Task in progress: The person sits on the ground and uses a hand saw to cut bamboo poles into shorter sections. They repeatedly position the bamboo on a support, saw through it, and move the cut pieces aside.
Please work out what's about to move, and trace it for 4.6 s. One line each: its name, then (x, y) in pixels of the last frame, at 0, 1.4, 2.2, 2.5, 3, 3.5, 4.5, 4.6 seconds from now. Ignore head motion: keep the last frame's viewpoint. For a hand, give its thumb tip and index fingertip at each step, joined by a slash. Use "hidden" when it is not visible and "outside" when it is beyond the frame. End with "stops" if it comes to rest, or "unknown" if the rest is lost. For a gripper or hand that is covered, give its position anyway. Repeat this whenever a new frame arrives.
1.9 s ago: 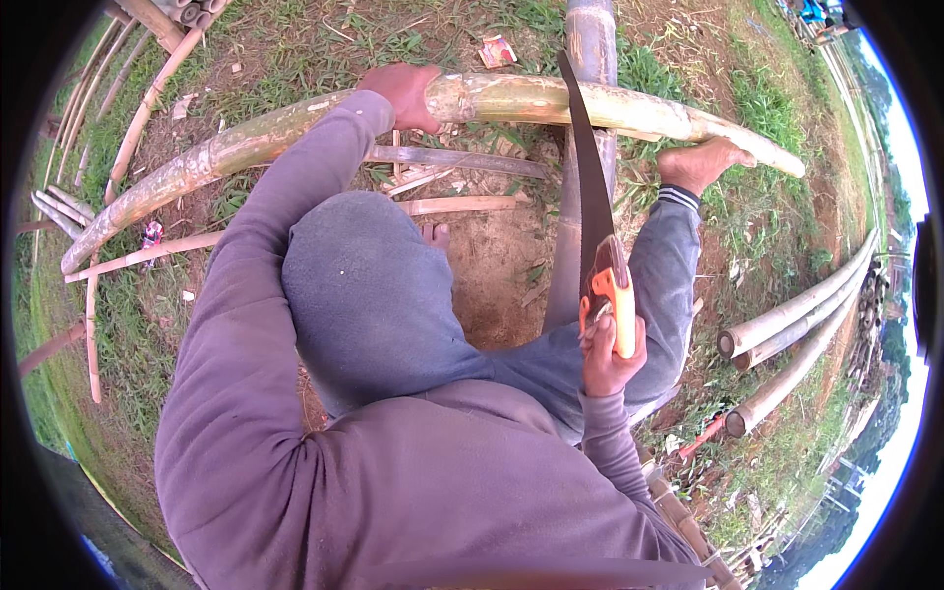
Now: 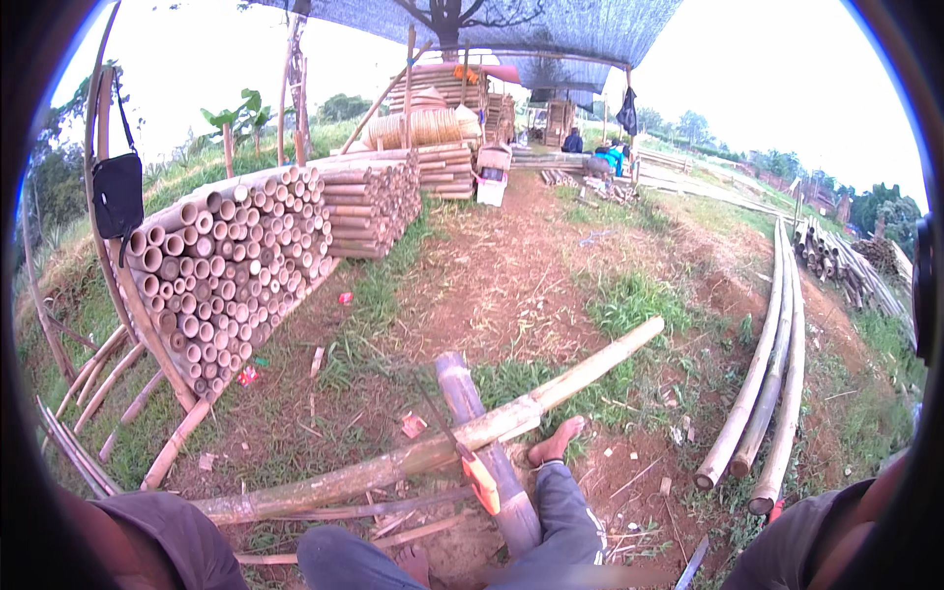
left hand: (348, 571)/(265, 467) (380, 302)/(379, 274) (400, 407)/(390, 397) (398, 438)/(394, 426) (389, 434)/(384, 422) (377, 433)/(372, 420) stops
right hand: (539, 560)/(518, 447) (737, 464)/(757, 438) (555, 519)/(587, 500) stops

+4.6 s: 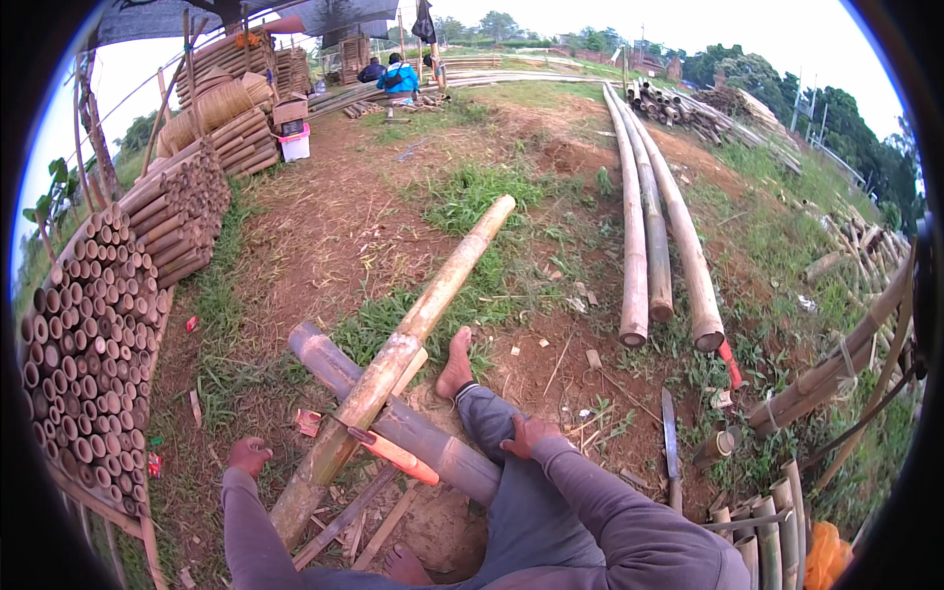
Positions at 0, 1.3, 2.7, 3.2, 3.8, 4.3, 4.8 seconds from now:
left hand: (270, 455)/(259, 444) (271, 456)/(259, 445) (269, 457)/(258, 446) (268, 458)/(258, 446) (269, 458)/(259, 446) (296, 441)/(274, 413) (342, 490)/(313, 463)
right hand: (501, 444)/(518, 418) (502, 445)/(520, 418) (502, 445)/(519, 417) (502, 445)/(519, 417) (503, 445)/(521, 418) (495, 454)/(489, 418) (397, 452)/(399, 443)

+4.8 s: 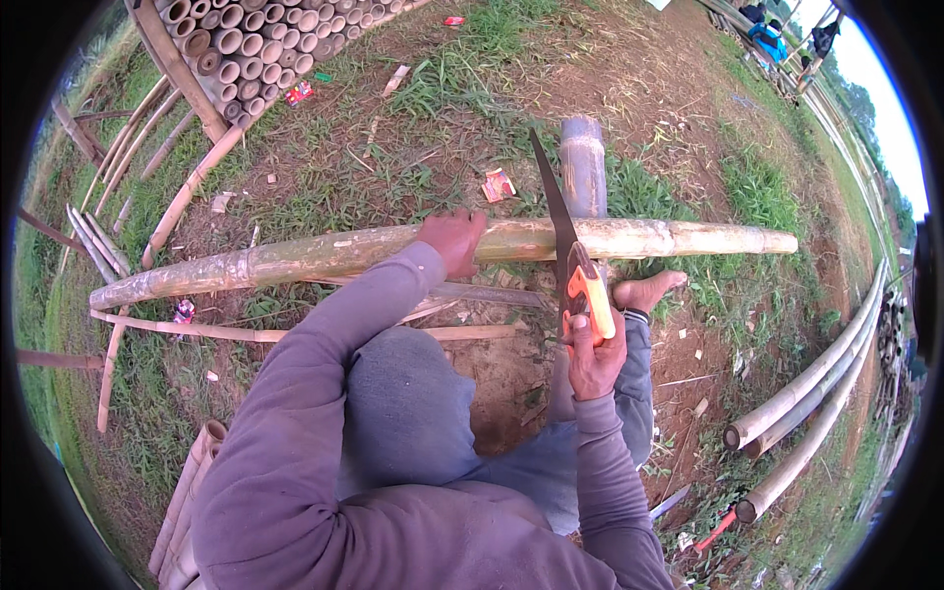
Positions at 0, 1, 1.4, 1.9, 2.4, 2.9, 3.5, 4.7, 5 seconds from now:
hand saw with orange handle: (571, 251) (578, 314) (570, 257) (565, 246) (562, 256) (560, 261) (570, 299) (588, 282) (593, 309)
left hand: (470, 271)/(474, 225) (469, 267)/(472, 227) (471, 263)/(476, 224) (469, 270)/(477, 228) (460, 265)/(464, 222) (464, 267)/(466, 222) (465, 266)/(467, 221) (480, 265)/(491, 218) (477, 265)/(489, 220)
right hand: (581, 315)/(585, 306) (590, 404)/(597, 401) (578, 319)/(585, 321) (574, 306)/(579, 308) (581, 304)/(585, 305) (573, 319)/(580, 309) (585, 377)/(604, 353) (604, 355)/(617, 331) (610, 374)/(622, 350)

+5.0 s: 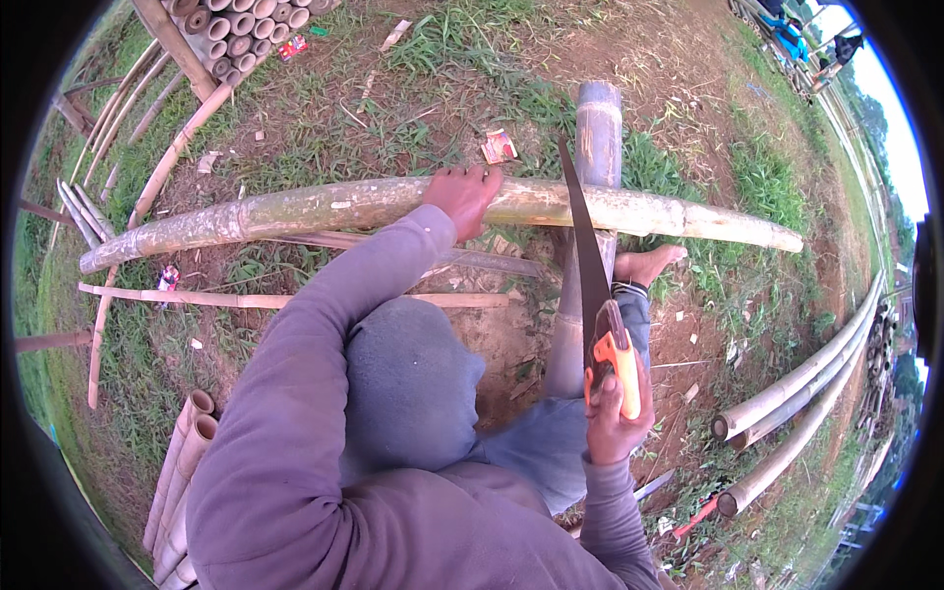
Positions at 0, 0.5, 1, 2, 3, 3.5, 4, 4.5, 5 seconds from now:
hand saw with orange handle: (596, 288) (594, 291) (589, 207) (595, 270) (589, 219) (584, 196) (588, 191) (588, 190) (586, 211)
right hand: (609, 359)/(623, 335) (603, 350)/(622, 324) (602, 257)/(615, 239) (608, 347)/(617, 327) (605, 287)/(615, 271) (601, 251)/(607, 237) (597, 240)/(603, 228) (603, 236)/(606, 225) (602, 266)/(609, 252)

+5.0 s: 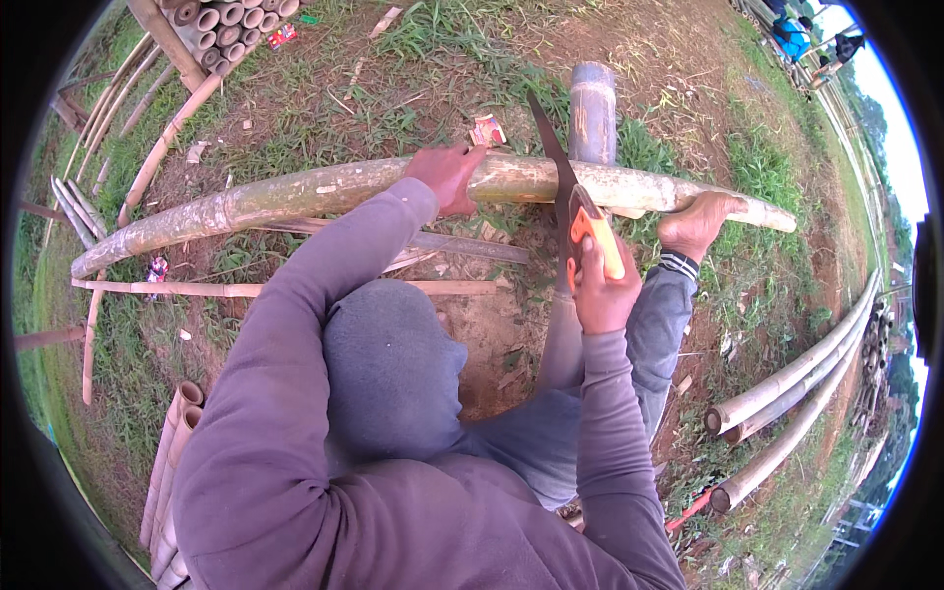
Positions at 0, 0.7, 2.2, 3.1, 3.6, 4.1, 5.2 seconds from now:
hand saw with orange handle: (571, 195) (568, 189) (569, 181) (578, 307) (590, 318) (579, 309) (576, 311)
right hand: (587, 251)/(596, 237) (581, 244)/(582, 252) (581, 231)/(580, 241) (593, 374)/(591, 376) (599, 387)/(599, 390) (588, 371)/(589, 370) (583, 374)/(583, 373)

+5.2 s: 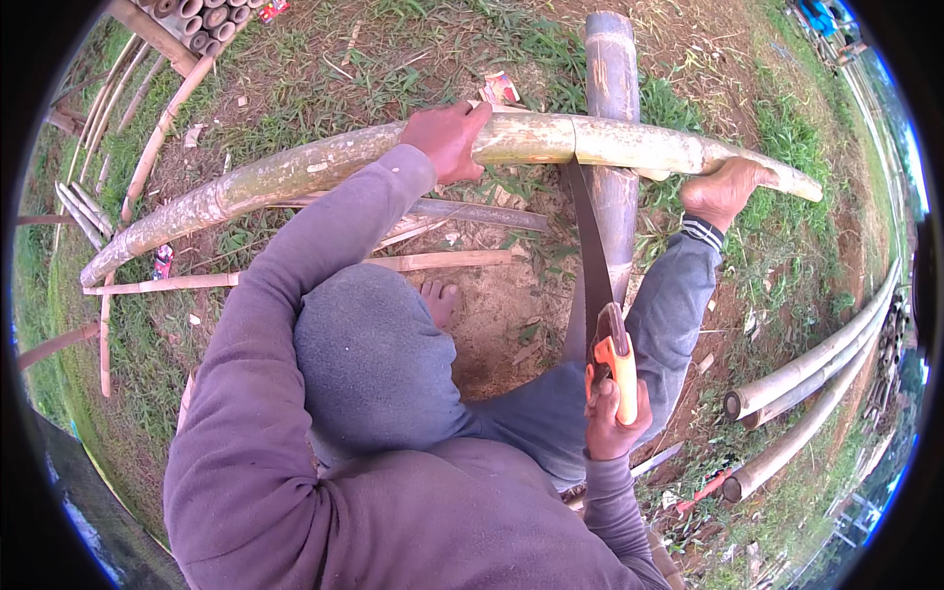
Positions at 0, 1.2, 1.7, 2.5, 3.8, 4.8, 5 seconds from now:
hand saw with orange handle: (599, 291) (587, 193) (588, 218) (579, 208) (595, 229) (590, 261) (598, 152)
long green-yellow bamboo pole: (493, 139) (498, 137) (497, 138) (482, 132) (502, 131) (493, 127) (503, 120)
left hand: (473, 171)/(485, 114) (477, 168)/(488, 115) (477, 170)/(487, 115) (468, 165)/(474, 112) (482, 166)/(493, 108) (470, 161)/(479, 98) (470, 156)/(481, 94)
right hand: (603, 362)/(603, 360) (599, 249)/(597, 259) (602, 280)/(600, 288) (595, 279)/(593, 287) (600, 289)/(600, 293) (580, 327)/(587, 327) (577, 227)/(583, 233)

